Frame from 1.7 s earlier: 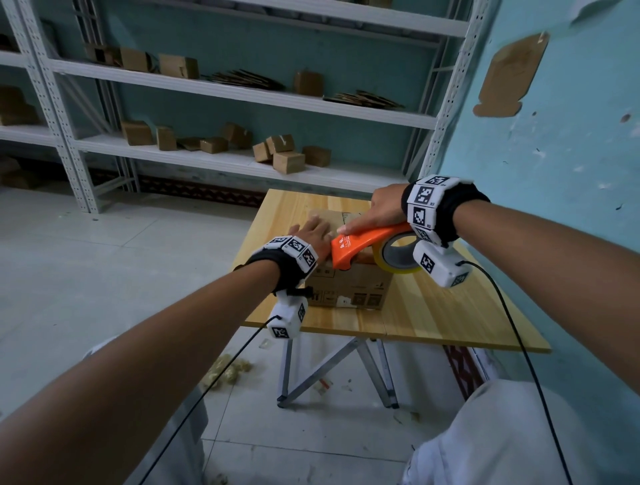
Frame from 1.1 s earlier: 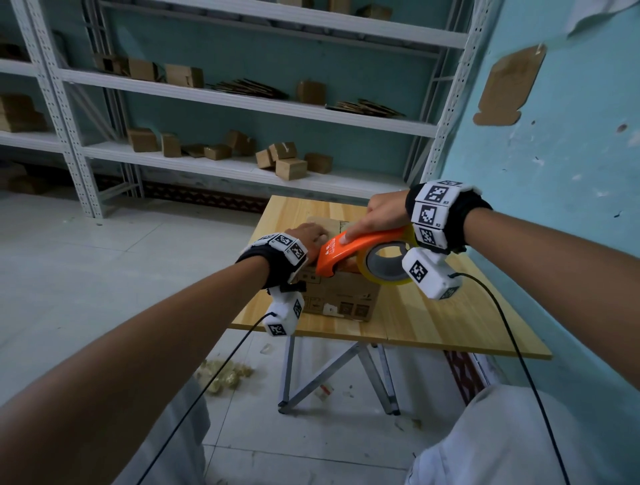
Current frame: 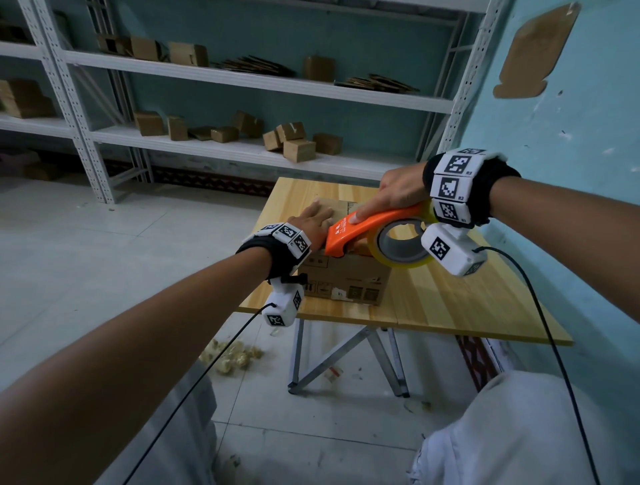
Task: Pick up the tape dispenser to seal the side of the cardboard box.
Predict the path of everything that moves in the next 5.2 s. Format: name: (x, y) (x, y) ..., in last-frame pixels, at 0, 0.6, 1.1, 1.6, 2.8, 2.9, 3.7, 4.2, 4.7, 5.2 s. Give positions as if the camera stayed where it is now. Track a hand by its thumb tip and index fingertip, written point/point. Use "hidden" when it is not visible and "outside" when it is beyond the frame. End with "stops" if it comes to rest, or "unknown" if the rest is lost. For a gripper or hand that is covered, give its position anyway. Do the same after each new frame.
orange tape dispenser with tape roll: (383, 234) (386, 234) (389, 234) (400, 234) (408, 240) (406, 241) (406, 241) (382, 238) (376, 238) (377, 239)
printed brown cardboard box: (346, 260) (347, 260) (347, 260) (348, 259) (348, 260) (347, 259) (349, 260) (333, 258) stops
left hand: (327, 236)/(332, 216) (330, 238)/(334, 216) (327, 241)/(332, 217) (324, 238)/(330, 217) (349, 238)/(346, 224) (345, 247)/(345, 226) (346, 238)/(349, 221) (324, 247)/(334, 222) stops
right hand: (348, 217)/(380, 226) (352, 217)/(384, 226) (356, 215)/(389, 226) (368, 214)/(401, 224) (374, 224)/(406, 234) (374, 224)/(404, 233) (373, 225)/(406, 233) (349, 222)/(384, 227) (345, 221)/(379, 224) (347, 221)/(379, 225)

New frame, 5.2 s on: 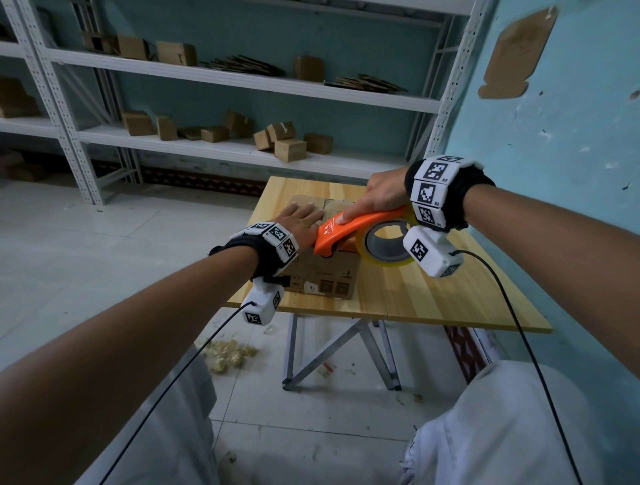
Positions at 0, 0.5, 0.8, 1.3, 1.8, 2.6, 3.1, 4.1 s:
orange tape dispenser with tape roll: (366, 234) (368, 237) (368, 239) (375, 238) (393, 239) stops
left hand: (317, 247)/(324, 219) (318, 247)/(324, 219) (314, 248)/(324, 221) (311, 245)/(326, 221) (308, 247)/(324, 221) (318, 218)/(320, 211) (337, 237)/(339, 218) (338, 234)/(340, 216)
right hand: (337, 217)/(368, 221) (339, 217)/(371, 223) (342, 219)/(373, 227) (347, 214)/(377, 228) (364, 215)/(393, 230) stops

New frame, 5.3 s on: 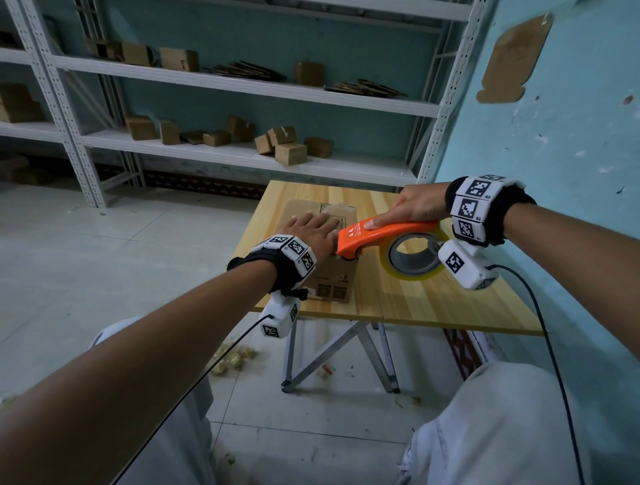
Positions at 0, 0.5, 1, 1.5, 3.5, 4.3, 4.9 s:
orange tape dispenser with tape roll: (393, 245) (396, 246) (399, 247) (408, 248) (420, 262) stops
printed brown cardboard box: (320, 256) (320, 256) (320, 256) (321, 257) (308, 245) (304, 240) (304, 240)
left hand: (333, 245)/(338, 223) (331, 250)/(338, 227) (331, 241)/(336, 223) (330, 242)/(336, 222) (353, 242)/(350, 225) (341, 238)/(345, 222) (342, 237)/(343, 222)
right hand: (365, 221)/(391, 237) (369, 222)/(393, 236) (373, 221)/(396, 237) (382, 223)/(404, 239) (390, 236)/(414, 253) (392, 237)/(408, 259) (397, 238)/(410, 259)

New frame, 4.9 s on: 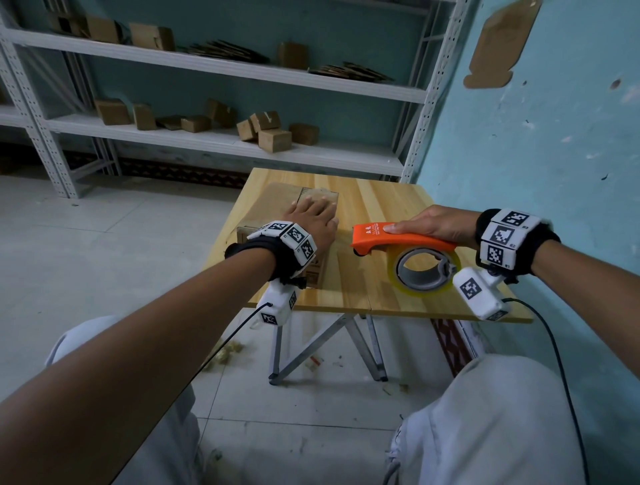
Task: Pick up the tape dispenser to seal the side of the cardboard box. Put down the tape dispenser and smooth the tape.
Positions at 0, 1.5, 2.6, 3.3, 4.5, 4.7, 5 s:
orange tape dispenser with tape roll: (409, 254) (404, 266) (378, 232) (401, 230) stops
printed brown cardboard box: (288, 230) (287, 231) (295, 223) (326, 218) (319, 214) stops
left hand: (328, 227)/(329, 210) (331, 222)/(328, 213) (342, 212)/(340, 202) (331, 158)/(328, 158) unknown
right hand: (386, 227)/(399, 249) (374, 257)/(403, 262) (372, 244)/(388, 227) (357, 185)/(344, 192) (367, 172)/(353, 174) (380, 174)/(367, 177) (372, 176)/(355, 180)

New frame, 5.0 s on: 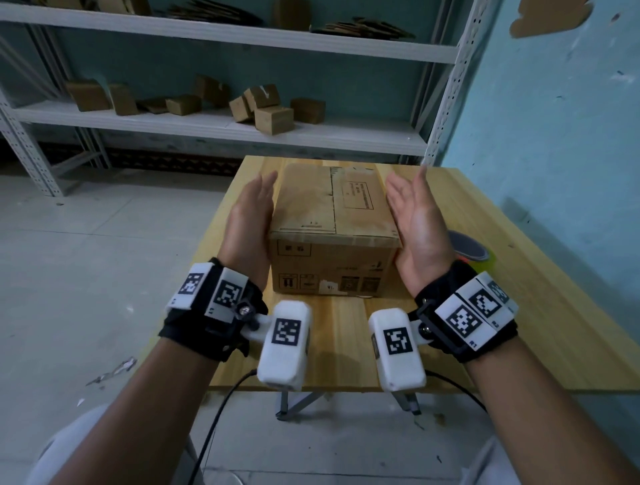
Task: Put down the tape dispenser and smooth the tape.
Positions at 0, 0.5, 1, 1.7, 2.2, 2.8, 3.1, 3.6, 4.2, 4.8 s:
left hand: (264, 173)/(281, 172) (253, 171)/(275, 174) (286, 188)/(293, 193) (327, 224)/(284, 186) (308, 209)/(283, 184) (314, 205)/(285, 185) (318, 212)/(285, 183) (285, 190)/(296, 190) (268, 203)/(268, 219) (271, 204)/(271, 218)
right hand: (420, 168)/(386, 172) (427, 166)/(397, 175) (375, 193)/(368, 187) (346, 225)/(375, 184) (352, 216)/(377, 184) (359, 207)/(374, 184) (353, 218)/(375, 183) (377, 208)/(376, 182) (402, 211)/(403, 213) (406, 206)/(399, 207)

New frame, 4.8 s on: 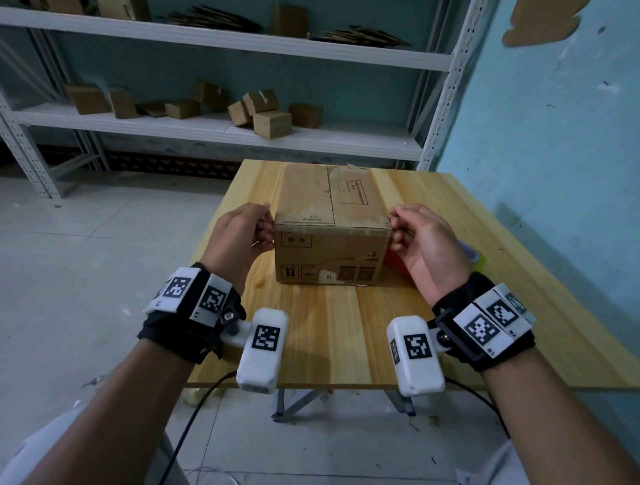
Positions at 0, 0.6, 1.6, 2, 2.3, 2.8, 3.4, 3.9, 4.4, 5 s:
left hand: (268, 208)/(269, 221) (308, 210)/(288, 188) (328, 227)/(290, 189) (326, 227)/(288, 188) (326, 227)/(288, 187) (326, 228)/(288, 188) (322, 232)/(288, 188) (327, 234)/(289, 189) (326, 236)/(290, 189) (322, 238)/(289, 190)
right hand: (398, 210)/(392, 211) (354, 211)/(361, 193) (339, 228)/(366, 195) (338, 228)/(365, 195) (338, 229)/(365, 196) (337, 230)/(365, 196) (338, 232)/(366, 196) stops

